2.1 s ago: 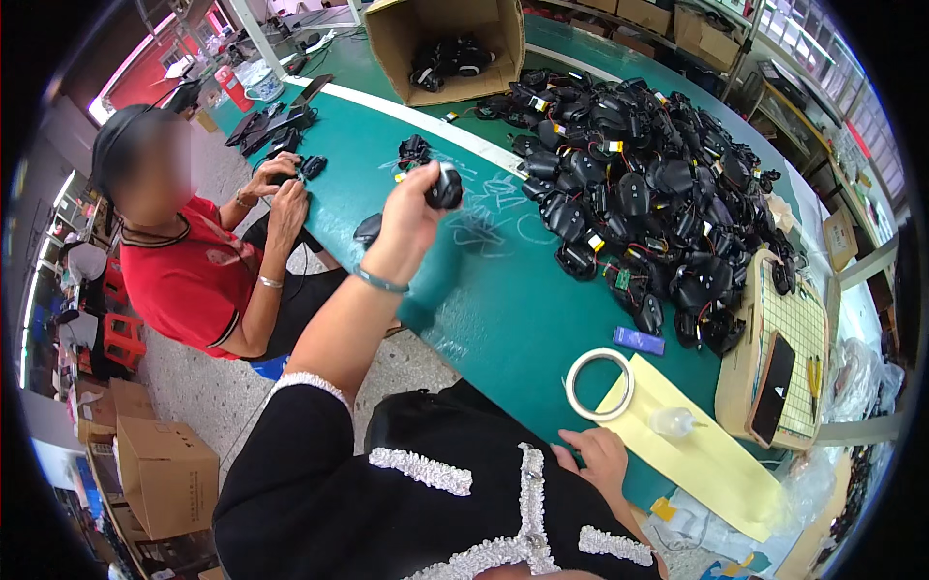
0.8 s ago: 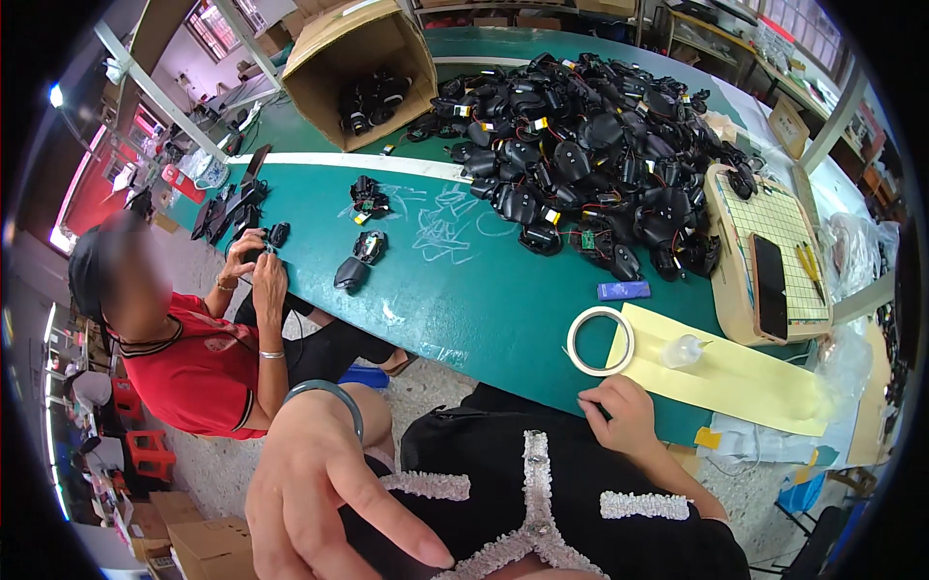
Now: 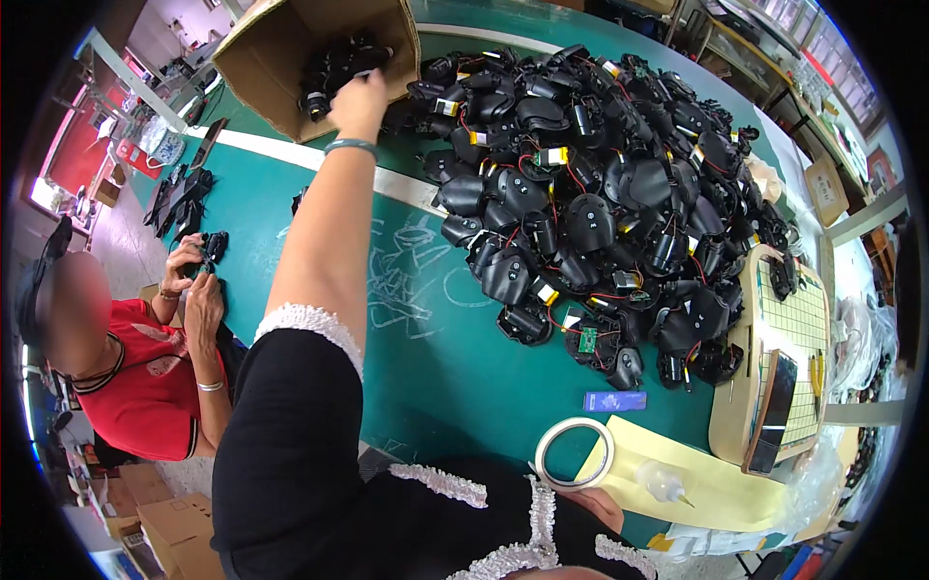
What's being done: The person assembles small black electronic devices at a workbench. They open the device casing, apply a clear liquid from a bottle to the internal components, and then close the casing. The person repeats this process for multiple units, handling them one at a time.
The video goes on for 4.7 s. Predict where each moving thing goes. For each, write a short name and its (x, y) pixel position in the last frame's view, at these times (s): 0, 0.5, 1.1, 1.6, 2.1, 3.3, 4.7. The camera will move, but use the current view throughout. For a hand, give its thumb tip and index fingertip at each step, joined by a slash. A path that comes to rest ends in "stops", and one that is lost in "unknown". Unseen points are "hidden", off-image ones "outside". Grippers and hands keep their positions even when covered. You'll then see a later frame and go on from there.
open cardboard box: (319, 61) (319, 77) (302, 82) (292, 80) (313, 80) (297, 92) (274, 131)
left hand: (380, 70)/(365, 87) (411, 86)/(406, 106) (429, 32)/(396, 47) (374, 47)/(357, 61) (373, 79)/(346, 93) (237, 100)/(210, 115) (345, 235)/(318, 205)
right hand: (568, 513)/(560, 489) (575, 513)/(567, 487) (582, 512)/(572, 491) (580, 508)/(572, 485) (573, 513)/(563, 488) (578, 494)/(582, 473) (563, 473)/(566, 470)

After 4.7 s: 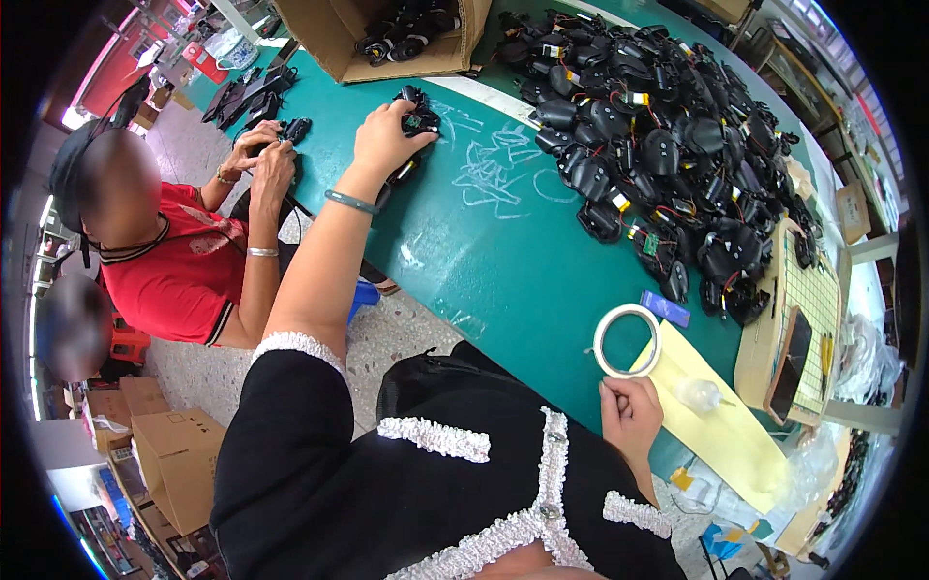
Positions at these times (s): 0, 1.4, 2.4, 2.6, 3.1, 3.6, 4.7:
black two-part device with circuit board: (398, 175) (544, 347) (554, 370) (564, 394) (574, 392) (574, 388) (578, 385)
left hand: (433, 138)/(410, 108) (514, 356)/(519, 309) (513, 380)/(526, 372) (539, 405)/(567, 392) (530, 388)/(561, 365) (551, 375)/(564, 359) (554, 367)/(560, 357)
right hand: (604, 386)/(609, 382) (590, 385)/(596, 369) (564, 411)/(579, 384) (543, 425)/(582, 370) (559, 424)/(584, 379) (585, 427)/(591, 381) (591, 417)/(592, 376)

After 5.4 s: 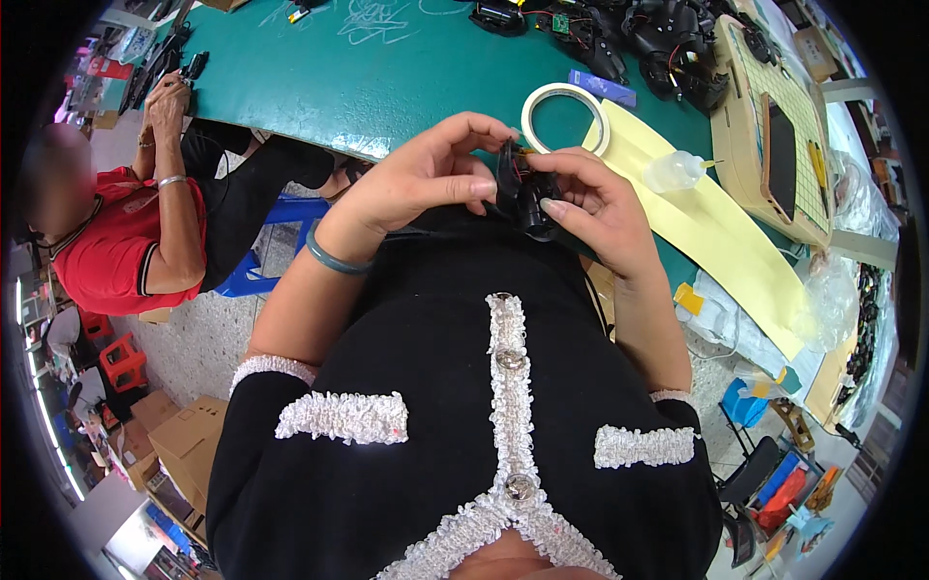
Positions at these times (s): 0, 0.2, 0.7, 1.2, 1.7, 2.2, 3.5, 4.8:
black two-part device with circuit board: (525, 188) (522, 179) (514, 168) (514, 170) (511, 165) (514, 165) (503, 173) (535, 220)
clear squeeze bottle with needle tip: (674, 171) (674, 171) (674, 171) (674, 171) (674, 171) (674, 171) (654, 181) (612, 170)
left hand: (492, 191)/(513, 133) (504, 193)/(515, 136) (498, 179)/(499, 114) (495, 186)/(498, 117) (487, 182)/(492, 116) (488, 178)/(493, 119) (457, 123)/(530, 130) (519, 162)/(557, 213)
right hand: (547, 209)/(532, 162) (540, 209)/(537, 158) (547, 194)/(553, 153) (547, 194)/(549, 159) (661, 207)/(693, 199) (533, 213)/(565, 168) (635, 203)/(663, 170) (635, 173)/(620, 153)

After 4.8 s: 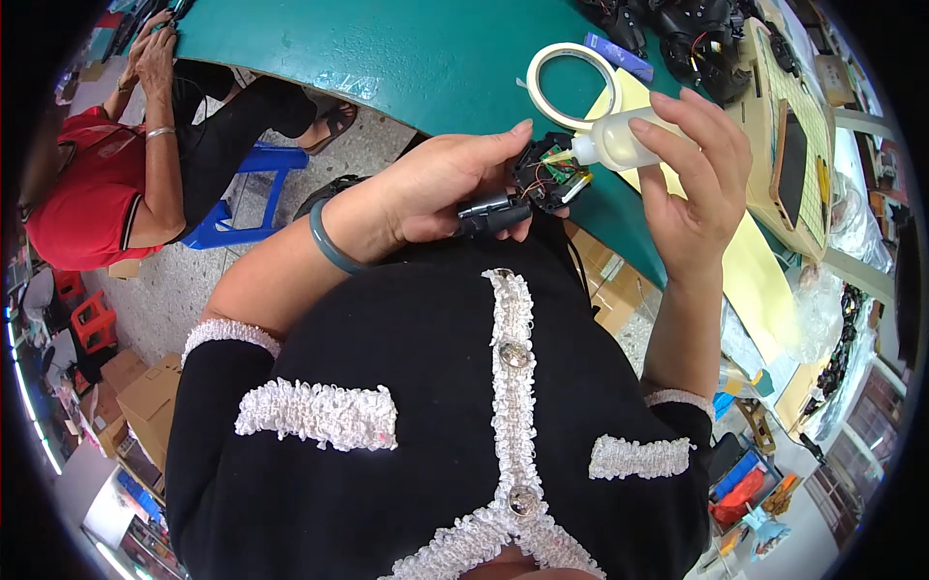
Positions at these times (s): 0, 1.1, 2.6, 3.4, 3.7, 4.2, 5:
black two-part device with circuit board: (533, 183) (537, 188) (526, 156) (526, 158) (526, 158) (529, 169) (529, 160)
clear squeeze bottle with needle tip: (627, 141) (624, 144) (654, 182) (652, 177) (654, 177) (699, 181) (683, 187)
left hand: (524, 118)/(556, 179) (536, 119)/(563, 187) (502, 99)/(551, 152) (503, 98)/(554, 141) (504, 96)/(556, 143) (508, 100)/(567, 156) (507, 96)/(563, 150)
right hand: (648, 150)/(640, 123) (645, 154)/(630, 135) (663, 194)/(664, 176) (667, 189)/(655, 173) (667, 186)/(664, 173) (690, 183)/(720, 174) (685, 195)/(693, 180)

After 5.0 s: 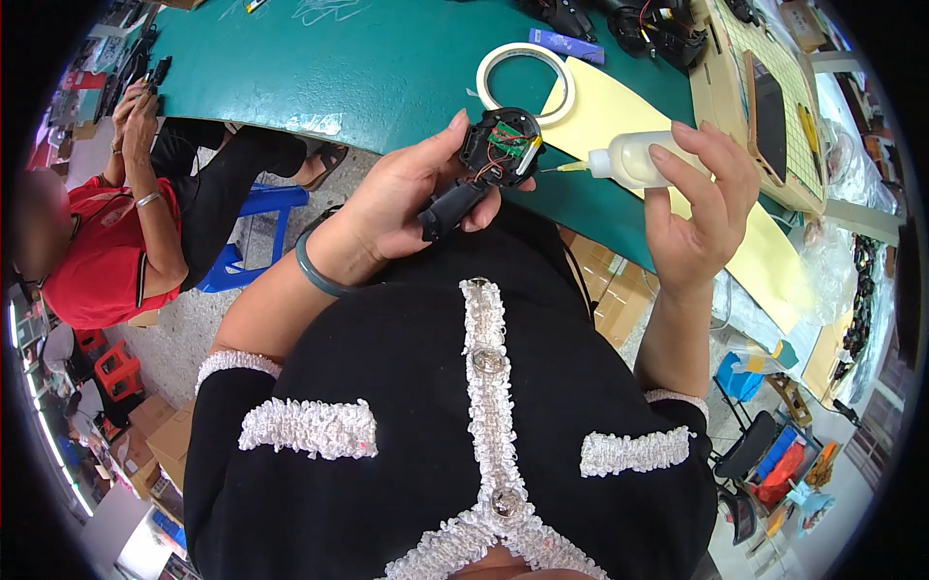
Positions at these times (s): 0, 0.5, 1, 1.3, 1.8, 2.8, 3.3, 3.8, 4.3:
black two-part device with circuit board: (488, 165) (489, 166) (488, 167) (475, 156) (476, 108) (476, 118) (493, 165) (518, 193) (517, 155)
clear squeeze bottle with needle tip: (642, 159) (629, 155) (621, 156) (703, 158) (687, 171) stops
left hand: (453, 108)/(521, 149) (453, 110)/(520, 151) (452, 110)/(518, 151) (439, 108)/(508, 137) (423, 73)/(498, 75) (411, 111)/(417, 37) (440, 170)/(480, 70) (454, 129)/(514, 129) (496, 213)/(507, 105)
right hand: (654, 169)/(652, 150) (648, 164)/(633, 150) (649, 165)/(630, 152) (681, 166)/(725, 143) (686, 199)/(726, 191) (483, 201)/(519, 120) (501, 241)/(540, 154) (513, 255)/(529, 147) (513, 198)/(536, 127)

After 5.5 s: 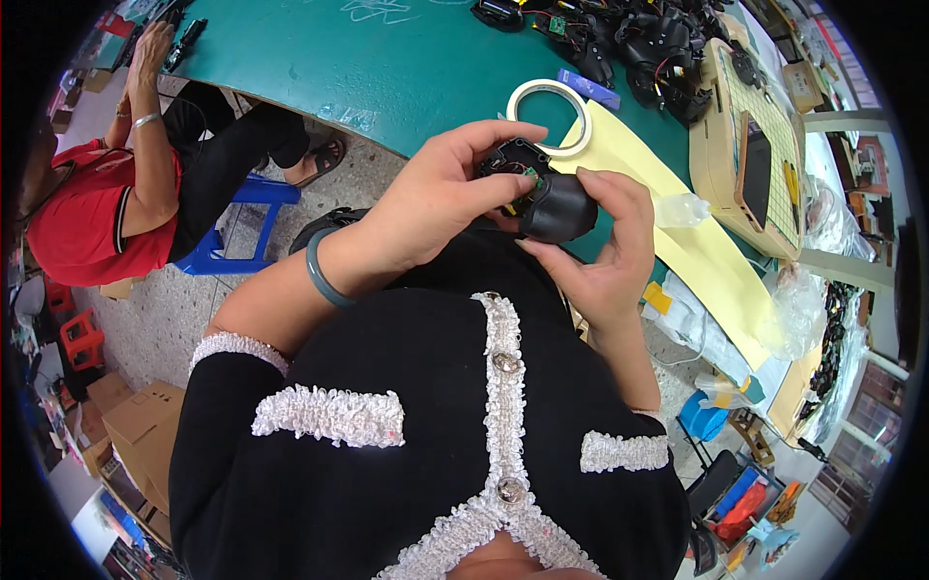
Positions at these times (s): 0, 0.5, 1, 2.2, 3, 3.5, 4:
black two-part device with circuit board: (540, 191) (541, 191) (537, 205) (544, 222) (539, 215) (536, 195) (532, 184)
left hand: (522, 181)/(547, 135) (503, 207)/(547, 128) (501, 257)/(539, 144) (518, 282)/(548, 174) (526, 238)/(562, 156) (515, 208)/(532, 167) (506, 187)/(515, 151)
right hand: (531, 239)/(581, 175) (527, 230)/(588, 173) (525, 260)/(584, 179) (514, 280)/(567, 194) (502, 238)/(565, 185) (534, 230)/(566, 176) (521, 214)/(559, 156)

